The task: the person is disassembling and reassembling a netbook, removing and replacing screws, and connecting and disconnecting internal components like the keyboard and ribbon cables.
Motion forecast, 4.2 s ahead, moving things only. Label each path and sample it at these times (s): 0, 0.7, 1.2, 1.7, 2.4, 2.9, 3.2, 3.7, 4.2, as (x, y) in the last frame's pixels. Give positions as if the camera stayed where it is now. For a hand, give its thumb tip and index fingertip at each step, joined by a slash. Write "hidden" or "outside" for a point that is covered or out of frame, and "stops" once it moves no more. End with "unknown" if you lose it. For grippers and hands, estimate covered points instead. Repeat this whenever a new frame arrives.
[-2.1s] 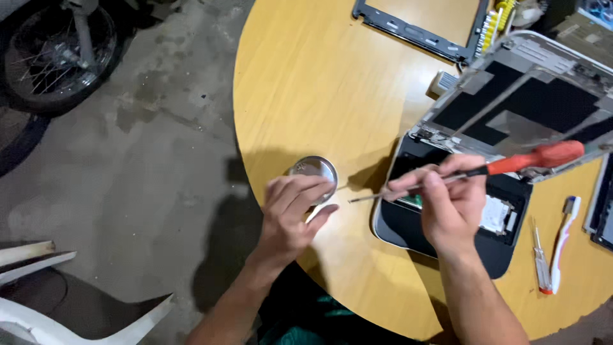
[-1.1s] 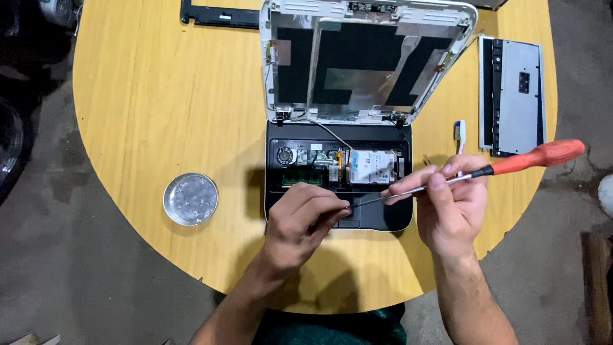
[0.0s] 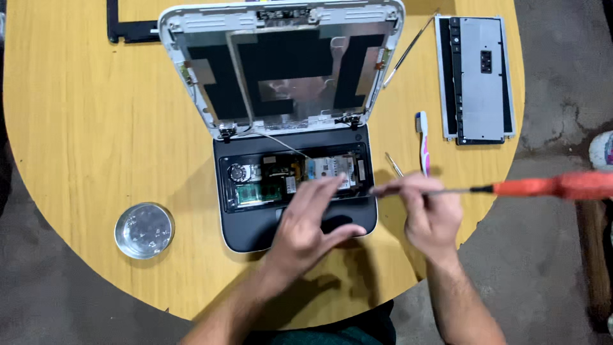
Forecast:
red-handled screwdriver: (490, 189) (453, 127) (408, 118) (425, 115) (425, 108) (419, 102) (411, 101) (415, 101) (405, 113)
left hand: (363, 227)/(349, 179) (354, 200)/(354, 173) (397, 141)/(394, 108) (403, 136)/(427, 108) (405, 136)/(421, 114) (407, 126)/(416, 112) (394, 105)/(406, 136) (401, 108)/(419, 120) (391, 107)/(394, 142)
right hand: (398, 190)/(387, 188) (387, 131)/(379, 133) (366, 134)/(368, 137) (468, 114)/(485, 94) (411, 104)/(449, 94) (406, 90)/(451, 93) (425, 97)/(431, 86) (428, 92)/(435, 78) (420, 105)/(427, 100)

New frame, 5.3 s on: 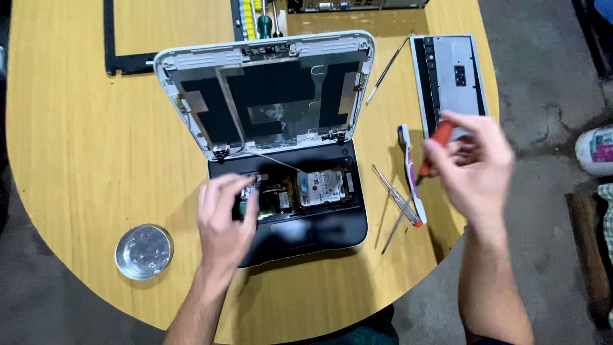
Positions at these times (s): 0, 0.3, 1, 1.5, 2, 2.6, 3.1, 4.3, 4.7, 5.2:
red-handled screwdriver: (421, 176) (373, 175) (345, 177) stops
white and black netbook: (281, 153) (281, 153) (273, 150) (283, 152) (265, 155) (243, 204) (269, 157) (274, 154) (281, 153) (281, 153)
left hand: (253, 190)/(253, 180) (265, 210)/(256, 190) (246, 243)/(248, 222) (250, 243)/(250, 226) (274, 260)/(252, 229) (276, 262)/(250, 232) (274, 265)/(250, 232) (271, 265)/(250, 231) (270, 262)/(248, 232) (284, 259)/(248, 227)
right hand: (431, 136)/(448, 110) (378, 145)/(383, 126) (361, 111)/(359, 99) (363, 85)/(356, 93) (264, 40)/(272, 21) (256, 189)/(263, 183) (241, 29)/(248, 30) (243, 29)/(252, 30) (293, 182)/(303, 166) (286, 187)/(295, 172)

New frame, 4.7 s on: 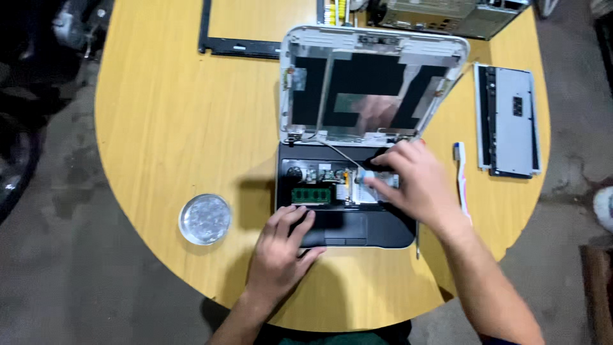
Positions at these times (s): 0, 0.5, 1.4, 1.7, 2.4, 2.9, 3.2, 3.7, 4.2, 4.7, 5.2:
red-handled screwdriver: (417, 176) (417, 176) (417, 176) (417, 176) (417, 176) (417, 176) (417, 176) (417, 176) (430, 185) (451, 201) (435, 215)
left hand: (325, 247)/(313, 213) (343, 244)/(315, 208) (336, 247)/(315, 207) (338, 246)/(316, 207) (336, 247)/(316, 208) (339, 247)/(318, 208) (343, 249)/(322, 208) (344, 246)/(322, 207) (339, 247)/(318, 210) (328, 242)/(315, 209) (340, 257)/(331, 229)
right hand: (365, 173)/(377, 160) (350, 178)/(361, 167) (361, 185)/(366, 184) (368, 168)/(369, 161) (363, 169)/(368, 159) (406, 170)/(407, 166) (471, 212)/(467, 205) (448, 225)/(454, 226) (414, 179)/(423, 185) (442, 198)/(444, 206) (430, 225)/(434, 226)

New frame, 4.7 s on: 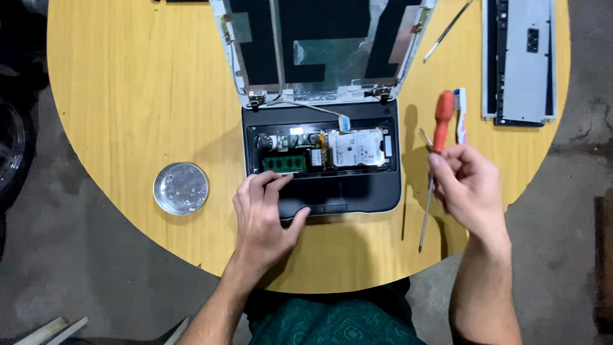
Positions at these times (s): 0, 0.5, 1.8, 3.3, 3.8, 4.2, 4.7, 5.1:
red-handled screwdriver: (435, 161) (425, 179) (433, 173) (410, 185) (405, 183) stops
metal cover plate: (527, 56) (527, 56) (527, 56) (527, 56) (527, 56) (527, 56) (532, 47) (535, 44)
left hand: (307, 211)/(290, 177) (319, 225)/(308, 197) (305, 209)/(291, 180) unknown
right hand: (431, 157)/(434, 166) (421, 187)/(424, 188) (429, 187)/(422, 173) (409, 189)/(414, 191) (426, 192)/(429, 201) (520, 104)/(539, 98) (497, 91)/(537, 76) (502, 87)/(548, 68)

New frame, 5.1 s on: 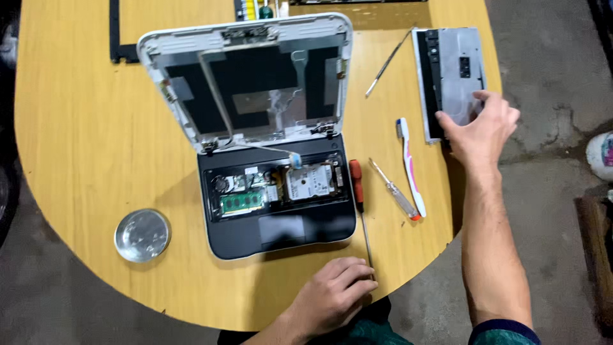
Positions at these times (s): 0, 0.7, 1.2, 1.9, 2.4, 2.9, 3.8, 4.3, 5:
gray display cable with blue tab: (272, 149) (272, 149) (272, 149) (272, 149) (272, 149) (266, 146) (260, 137) stops
metal cover plate: (462, 77) (473, 72) (355, 276) (339, 262) (304, 264) (267, 247) (260, 222) stops
left hand: (371, 293)/(372, 287) (333, 293)/(343, 283) (304, 272)/(305, 223) (277, 244)/(278, 235) (237, 242)/(242, 222) (197, 240)/(197, 218) (220, 237)/(201, 202) (235, 258)/(201, 209) (229, 267)/(215, 215)
right hand: (439, 115)/(475, 97) (464, 145)/(480, 124) (420, 292)/(371, 278) (413, 259)/(410, 260) (392, 229)/(393, 230) (288, 165)/(298, 163) (284, 133)/(303, 145) (280, 142)/(284, 140) (293, 142)/(289, 127)

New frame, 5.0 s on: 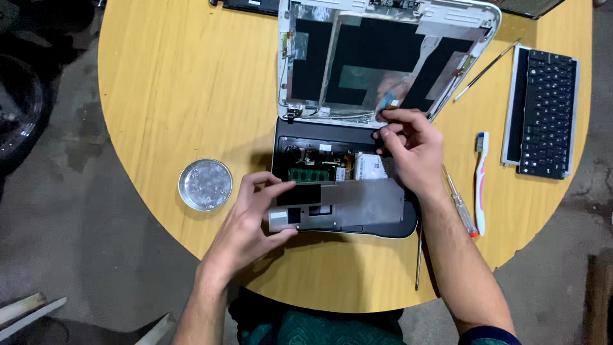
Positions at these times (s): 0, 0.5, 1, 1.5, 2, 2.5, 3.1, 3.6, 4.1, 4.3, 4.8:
metal cover plate: (336, 205) (341, 195) (341, 186) (339, 181) (341, 184) (354, 205) (324, 191) (333, 177) (344, 172) stops
left hand: (294, 238)/(293, 183) (302, 229)/(288, 159) (309, 215)/(301, 181) (301, 204)/(295, 183) (327, 207)/(313, 170) (364, 248)/(364, 166) (335, 223)/(344, 166) (351, 206)/(359, 159) (310, 192)/(299, 157) (276, 194)/(272, 176) (280, 194)/(285, 175)
right hand: (384, 131)/(385, 114) (385, 132)/(384, 116) (385, 132)/(386, 118) (384, 135)/(385, 122) (383, 135)/(385, 122) (385, 136)/(386, 123) (399, 129)/(391, 120) (378, 179)/(381, 149) (373, 198)/(373, 168) (372, 201)/(369, 172) (371, 199)/(367, 176)

